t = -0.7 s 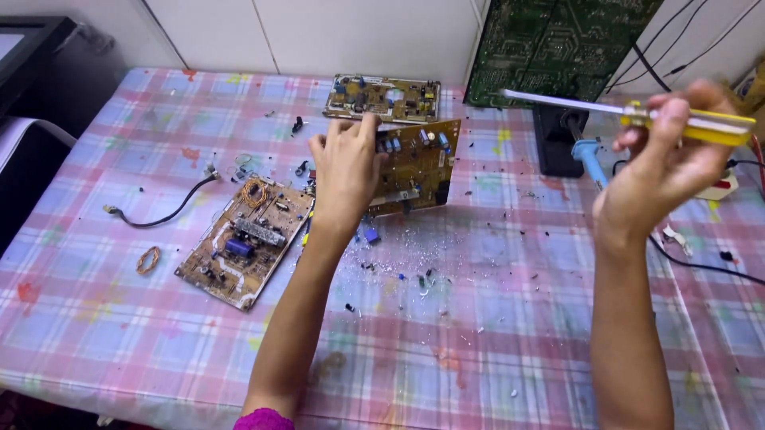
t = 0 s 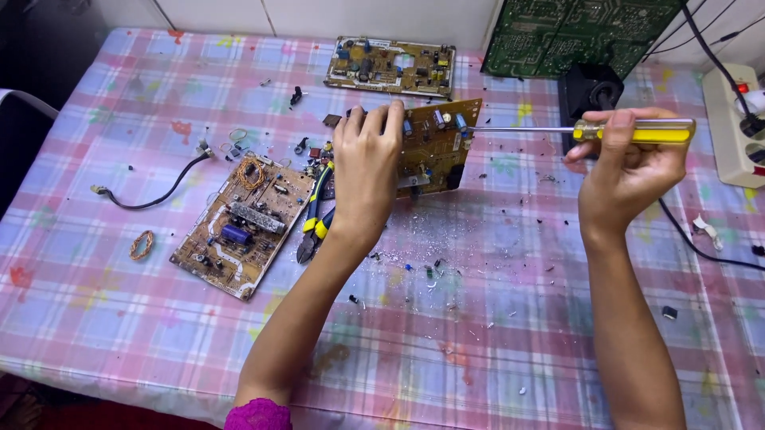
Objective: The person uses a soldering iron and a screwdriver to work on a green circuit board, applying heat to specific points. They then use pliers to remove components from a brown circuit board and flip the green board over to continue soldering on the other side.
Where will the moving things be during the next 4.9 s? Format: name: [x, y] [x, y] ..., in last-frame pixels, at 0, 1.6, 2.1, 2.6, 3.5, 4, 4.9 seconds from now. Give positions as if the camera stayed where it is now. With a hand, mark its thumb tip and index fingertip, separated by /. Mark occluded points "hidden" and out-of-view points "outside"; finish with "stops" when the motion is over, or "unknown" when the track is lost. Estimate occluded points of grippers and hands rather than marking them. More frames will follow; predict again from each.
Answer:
yellow-handled screwdriver: [582, 130] hidden [539, 27] [573, 76] [583, 162] [606, 163] [474, 318]
left hand: [373, 151]/[392, 103] [389, 132]/[396, 114] [390, 136]/[396, 113] [382, 146]/[396, 106] [375, 148]/[399, 108] [379, 146]/[396, 109] [384, 143]/[398, 109]

